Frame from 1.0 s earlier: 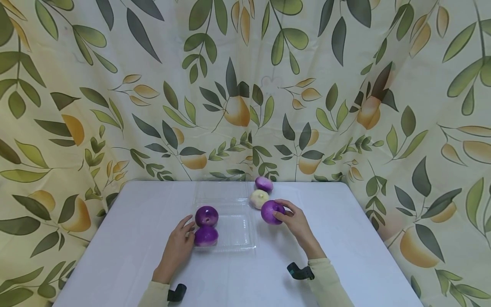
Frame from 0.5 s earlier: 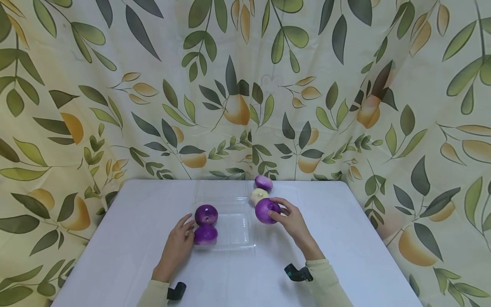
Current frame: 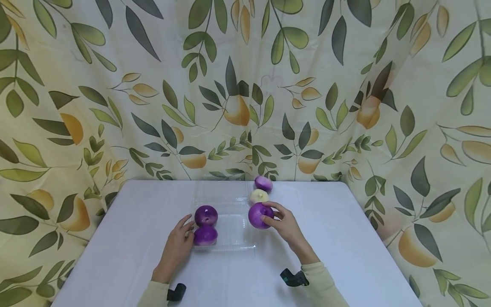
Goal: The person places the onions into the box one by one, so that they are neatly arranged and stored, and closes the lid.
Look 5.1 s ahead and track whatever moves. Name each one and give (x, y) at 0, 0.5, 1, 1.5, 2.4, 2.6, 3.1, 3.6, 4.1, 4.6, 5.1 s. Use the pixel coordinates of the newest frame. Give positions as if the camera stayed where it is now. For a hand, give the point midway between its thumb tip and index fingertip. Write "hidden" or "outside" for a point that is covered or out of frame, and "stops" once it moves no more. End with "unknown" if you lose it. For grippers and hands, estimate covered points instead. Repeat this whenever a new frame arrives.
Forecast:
purple onion: (261, 216) (251, 218) (242, 220) (236, 222) (228, 227) (228, 227) (229, 229) stops
right hand: (270, 210) (260, 213) (253, 213) (245, 216) (237, 220) (236, 222) (236, 225) (235, 227) (234, 231) (235, 228) (237, 219)

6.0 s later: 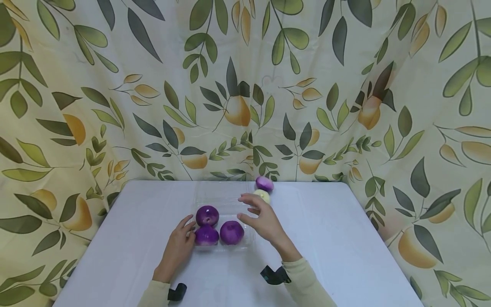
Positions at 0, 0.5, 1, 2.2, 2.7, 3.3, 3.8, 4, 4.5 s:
right hand: (247, 206) (257, 203) (268, 202) (276, 202) (279, 201) (274, 196) (270, 196) stops

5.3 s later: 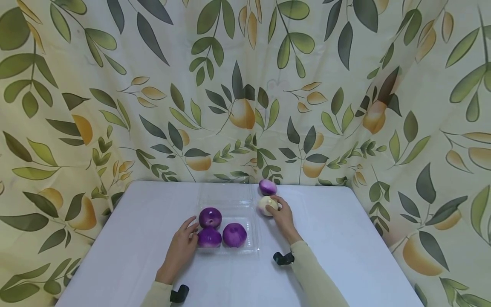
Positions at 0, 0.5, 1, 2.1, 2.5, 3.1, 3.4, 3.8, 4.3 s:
white onion: (268, 206) (272, 207) (277, 205) (274, 211) (271, 213) (263, 214) (256, 213) (251, 212) (245, 211)
right hand: (277, 202) (282, 202) (287, 201) (285, 207) (281, 210) (273, 210) (267, 210) (260, 208) (254, 208)

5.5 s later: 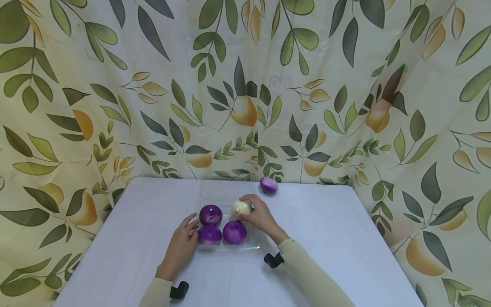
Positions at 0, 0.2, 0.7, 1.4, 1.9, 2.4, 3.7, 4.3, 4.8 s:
right hand: (248, 208) (246, 209) (244, 208) (243, 211) (244, 208) (247, 202) (275, 184) (289, 179) (289, 179)

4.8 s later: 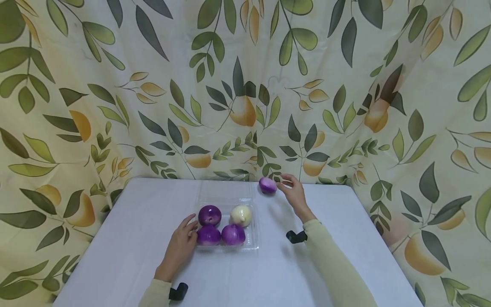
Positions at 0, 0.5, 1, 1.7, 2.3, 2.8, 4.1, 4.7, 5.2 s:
pale purple and white onion: (267, 186) (267, 186) (268, 185) (268, 186) (269, 186) (273, 184) (270, 182) (264, 191) (259, 199)
right hand: (288, 179) (286, 182) (282, 182) (279, 180) (278, 182) (282, 180) (281, 180) (276, 188) (270, 197)

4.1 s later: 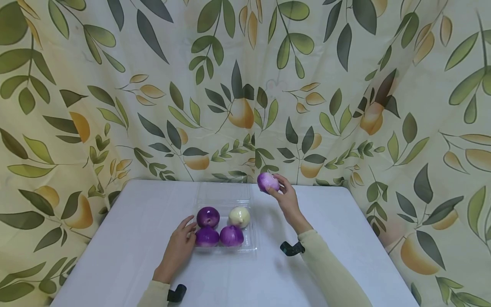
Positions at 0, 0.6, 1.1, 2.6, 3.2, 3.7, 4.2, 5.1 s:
pale purple and white onion: (268, 182) (262, 191) (257, 200) (228, 215) (225, 217) stops
right hand: (279, 181) (274, 189) (268, 198) (238, 214) (233, 216) (233, 215) (239, 212) (256, 192)

